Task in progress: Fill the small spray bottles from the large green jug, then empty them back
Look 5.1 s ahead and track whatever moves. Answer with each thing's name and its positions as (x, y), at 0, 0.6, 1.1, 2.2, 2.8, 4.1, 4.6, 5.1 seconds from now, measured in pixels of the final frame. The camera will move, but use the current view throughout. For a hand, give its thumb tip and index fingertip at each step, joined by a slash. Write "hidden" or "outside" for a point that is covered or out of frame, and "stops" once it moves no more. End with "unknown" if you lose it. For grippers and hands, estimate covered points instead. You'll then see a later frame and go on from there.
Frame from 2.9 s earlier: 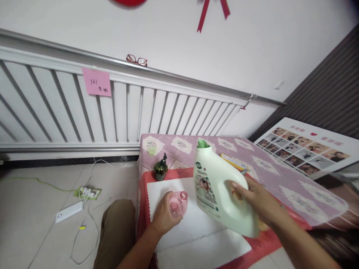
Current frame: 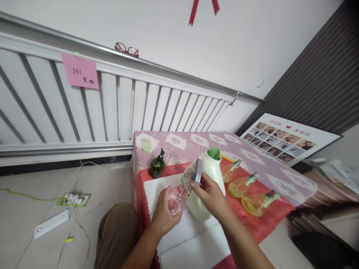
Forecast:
grey and pink trigger spray head: (196, 173) (190, 184) (188, 188) (186, 189) (187, 192) (180, 193) (187, 196) (185, 195)
left hand: (177, 212)/(170, 186) (176, 215)/(170, 188) (174, 217)/(171, 190) (174, 220)/(170, 191) (183, 197)/(180, 192) (181, 200)/(181, 194) (180, 200)/(180, 192) (179, 199)/(181, 187)
right hand: (190, 181)/(190, 178) (183, 191)/(182, 185) (180, 197)/(180, 191) (179, 197)/(178, 187) (179, 199)/(180, 193) (183, 188)/(182, 190) (187, 175)/(185, 179) (184, 196)/(178, 183)

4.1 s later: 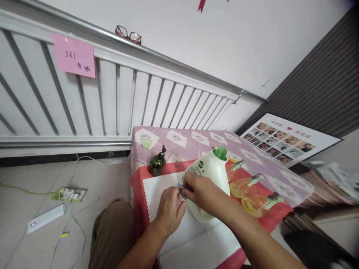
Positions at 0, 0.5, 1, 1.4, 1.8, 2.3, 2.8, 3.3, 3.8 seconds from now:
clear pink spray bottle: (179, 200) (178, 199) (180, 199) (176, 201) (174, 204) (174, 205) stops
grey and pink trigger spray head: (183, 194) (190, 198) (188, 195) (185, 195) (183, 194) (182, 195) (183, 195) (184, 195) (189, 196)
left hand: (182, 201)/(183, 195) (182, 200)/(182, 193) (181, 200)/(184, 188) (180, 203)/(179, 189) (178, 202)/(179, 192) (179, 201)/(182, 191) (179, 202)/(182, 191) (178, 204)/(179, 191) (173, 221)/(172, 191)
right hand: (186, 189)/(186, 192) (192, 176)/(188, 179) (188, 199)/(180, 183) (182, 197)/(179, 189) (176, 196)/(181, 190) (177, 196)/(180, 191) (177, 197)/(179, 192) (176, 197)/(179, 192) (182, 196)/(183, 194)

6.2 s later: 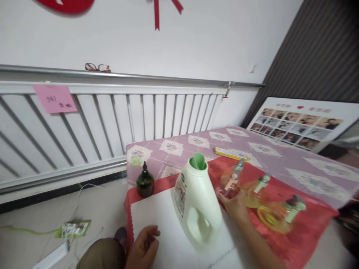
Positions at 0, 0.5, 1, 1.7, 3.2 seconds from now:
dark green spray bottle: (145, 182) (147, 178) (161, 228) outside outside
left hand: (156, 235)/(154, 227) (151, 187)/(140, 171) (165, 245)/(150, 209) outside/(166, 254) outside/(164, 254)

